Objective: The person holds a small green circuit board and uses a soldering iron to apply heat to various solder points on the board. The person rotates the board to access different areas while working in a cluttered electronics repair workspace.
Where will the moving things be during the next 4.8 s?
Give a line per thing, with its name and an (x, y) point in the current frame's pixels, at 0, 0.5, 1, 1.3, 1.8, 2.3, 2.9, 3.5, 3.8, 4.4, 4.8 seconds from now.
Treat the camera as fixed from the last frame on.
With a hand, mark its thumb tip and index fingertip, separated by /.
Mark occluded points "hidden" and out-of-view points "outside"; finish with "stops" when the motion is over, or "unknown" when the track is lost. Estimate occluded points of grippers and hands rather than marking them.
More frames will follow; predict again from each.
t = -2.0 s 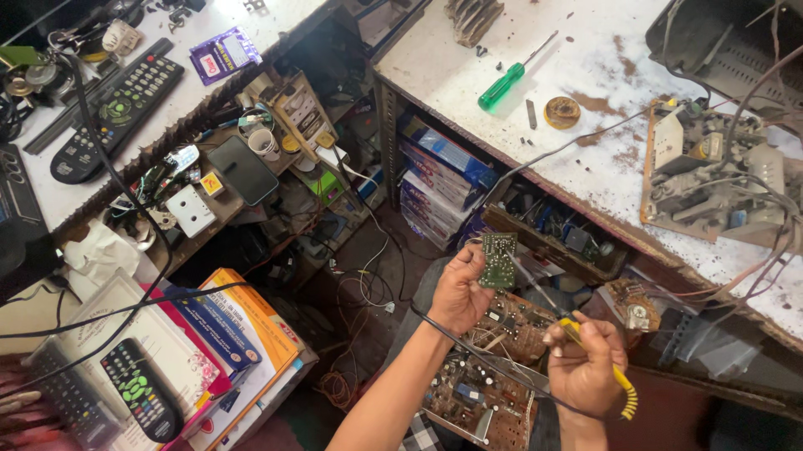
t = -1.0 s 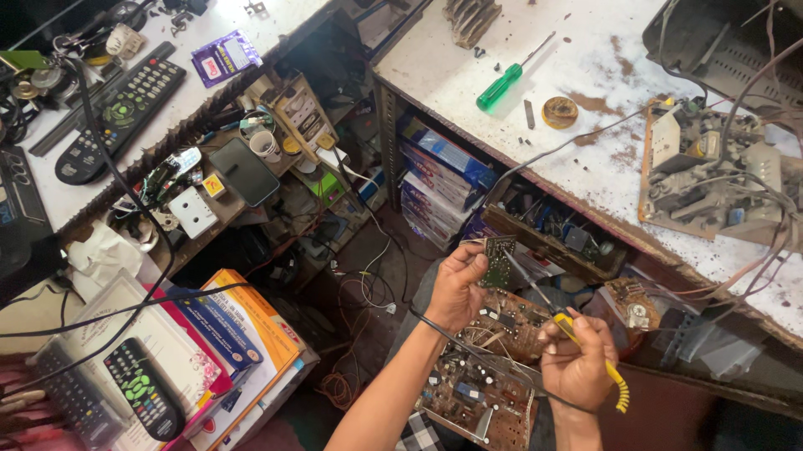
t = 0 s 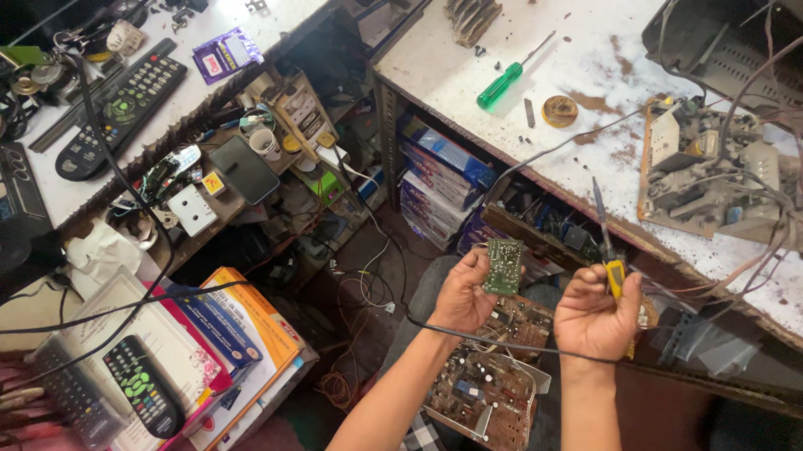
small green circuit board: (503, 267) (498, 262) (494, 262) (495, 262) (496, 261) (494, 262) (493, 261) (492, 263) (496, 267) (501, 283) (495, 281)
yellow-handled soldering iron: (615, 272) (591, 302) (561, 319) (561, 318) (560, 321) (549, 322) (553, 323) (612, 285) (610, 269) (597, 158) (594, 163)
left hand: (481, 256)/(496, 253) (477, 254)/(491, 247) (474, 252)/(478, 249) (477, 254)/(479, 249) (478, 256)/(480, 248) (479, 255)/(479, 248) (477, 254)/(480, 247) (477, 257)/(481, 246) (479, 259)/(485, 250) (489, 271)/(491, 264) (487, 270)/(488, 260)
right hand: (639, 275)/(618, 268) (616, 309)/(596, 296) (578, 324)/(568, 312) (575, 324)/(565, 312) (571, 328)/(563, 316) (559, 327)/(553, 315) (562, 328)/(556, 316) (635, 289)/(613, 278) (628, 272)/(613, 265) (596, 132)/(586, 142) (597, 148)/(591, 155)

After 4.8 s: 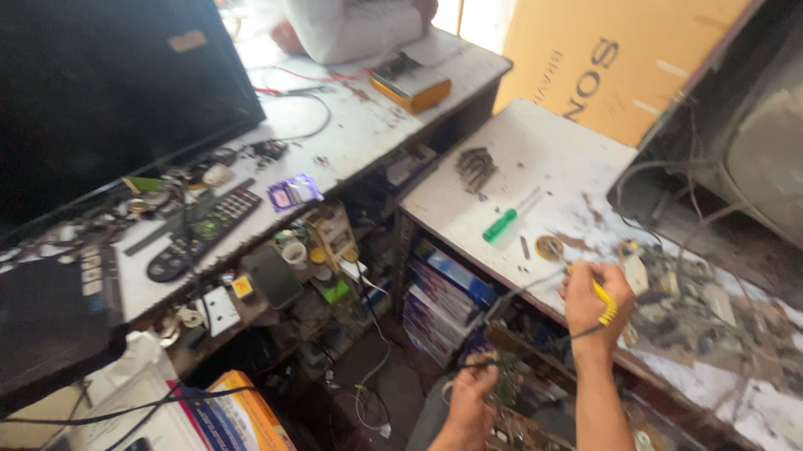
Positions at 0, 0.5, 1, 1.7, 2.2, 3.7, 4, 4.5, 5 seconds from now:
small green circuit board: (504, 380) (501, 370) (498, 359) (499, 363) (507, 363) (504, 362) (500, 357) stops
yellow-handled soldering iron: (582, 276) (474, 323) (558, 405) (568, 419) (568, 421) (564, 419) (572, 418) (612, 376) (568, 414)
left hand: (496, 368)/(496, 359) (491, 350)/(491, 342) (479, 352)/(488, 351) (484, 354)/(490, 355) (488, 353)/(495, 355) (487, 351)/(499, 348) (483, 347)/(491, 345) stops
right hand: (583, 263)/(579, 269) (484, 321)/(478, 311) (585, 410)/(572, 399) (580, 421)/(575, 413) (580, 422)/(575, 415) (573, 422)/(569, 415) (585, 419)/(580, 414) (630, 377)/(616, 374) (582, 417)/(576, 410)

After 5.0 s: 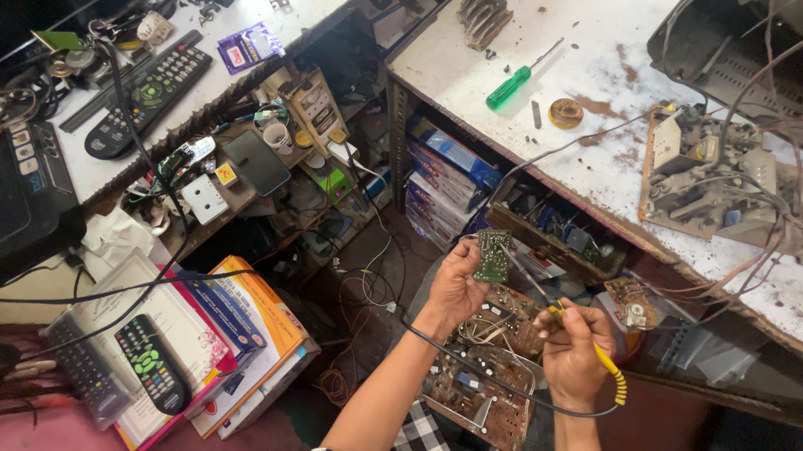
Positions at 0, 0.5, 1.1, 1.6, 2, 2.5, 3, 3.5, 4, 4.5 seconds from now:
yellow-handled soldering iron: (560, 312) (557, 311) (551, 313) (575, 309) (614, 269) (558, 313) (552, 310) (548, 312) (544, 316) (568, 304)
left hand: (474, 245)/(481, 244) (474, 247)/(486, 244) (475, 246)/(489, 243) (473, 248)/(488, 243) (480, 249)/(493, 248) (474, 249)/(480, 243) (475, 251)/(480, 245) (481, 255)/(482, 245) (483, 259)/(482, 245) (469, 239)/(475, 229)
right hand: (574, 315)/(568, 308) (570, 314)/(566, 307) (568, 313)/(564, 310) (591, 312)/(584, 308) (631, 266)/(616, 262) (565, 315)/(564, 304) (555, 315)/(555, 303) (552, 312)/(552, 302) (529, 310)/(530, 300) (584, 309)/(578, 300)

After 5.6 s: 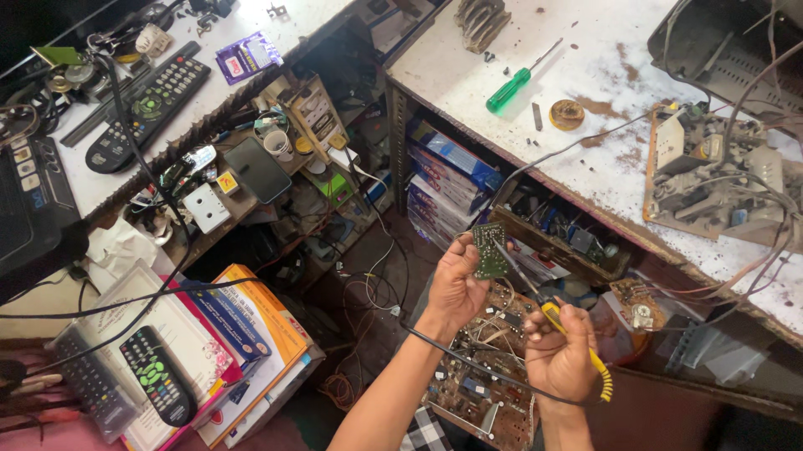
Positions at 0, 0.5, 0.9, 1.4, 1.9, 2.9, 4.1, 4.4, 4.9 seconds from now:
small green circuit board: (489, 251) (490, 253) (503, 269) (503, 261) (504, 261) (500, 260) (495, 263) (493, 256) (492, 253)
yellow-handled soldering iron: (552, 313) (547, 316) (542, 318) (561, 327) (559, 327) (549, 326) (608, 268) (573, 311) (549, 318)
left hand: (472, 245)/(480, 233) (471, 250)/(476, 239) (489, 264)/(497, 253) (482, 253)/(499, 242) (481, 253)/(499, 244) (485, 257)/(491, 243) (479, 254)/(490, 246) (473, 249)/(482, 246) (469, 246)/(483, 243)
right hand: (570, 311)/(562, 309) (563, 313)/(549, 314) (561, 320)/(553, 313) (578, 328)/(572, 322) (576, 327)/(569, 322) (552, 331)/(554, 321) (631, 270)/(615, 267) (583, 320)/(581, 312) (553, 326)/(556, 314)

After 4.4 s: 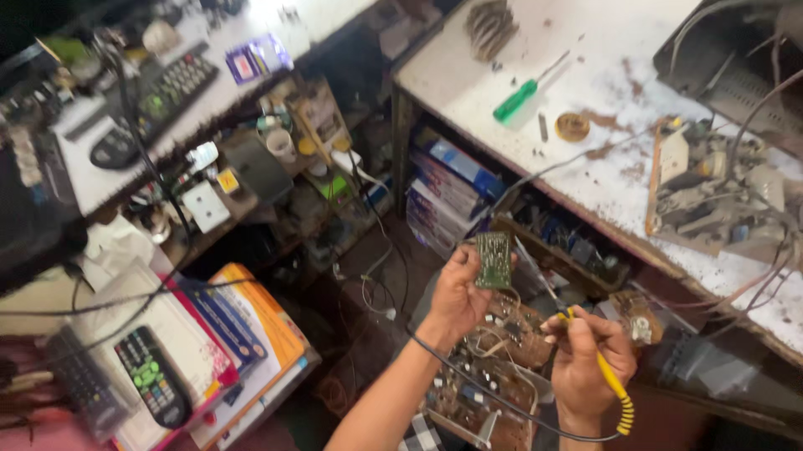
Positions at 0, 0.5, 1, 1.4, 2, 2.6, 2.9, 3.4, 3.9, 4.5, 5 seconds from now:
yellow-handled soldering iron: (572, 317) (548, 324) (544, 324) (528, 328) (525, 328) (527, 329) (537, 328) (553, 331) (544, 331) (534, 334) (546, 330)
right hand: (581, 326)/(580, 318) (553, 332)/(555, 320) (548, 332)/(552, 320) (530, 333)/(535, 322) (526, 331)/(531, 320) (529, 334)/(532, 324) (541, 331)/(544, 321) (559, 339)/(557, 329) (548, 340)/(553, 329) (536, 343)/(541, 331) (539, 344)/(543, 330)

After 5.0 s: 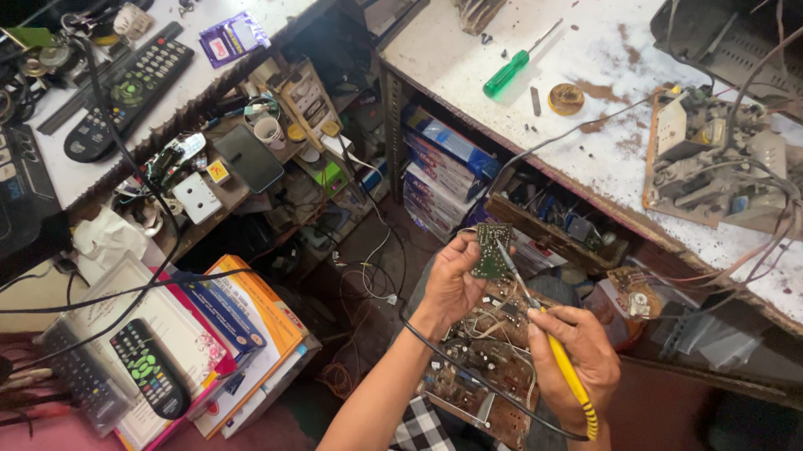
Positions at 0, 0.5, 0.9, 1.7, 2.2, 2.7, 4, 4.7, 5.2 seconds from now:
yellow-handled soldering iron: (543, 316) (543, 322) (553, 322) (552, 319) (560, 318) (605, 251) (560, 313) (574, 314) (605, 264)
right hand: (537, 330)/(540, 316) (548, 325)/(549, 314) (558, 328)/(561, 316) (572, 320)/(564, 312) (573, 323)/(569, 315) (633, 251)/(611, 246) (578, 312)/(573, 308) (593, 316)/(588, 314) (625, 262)/(608, 262)

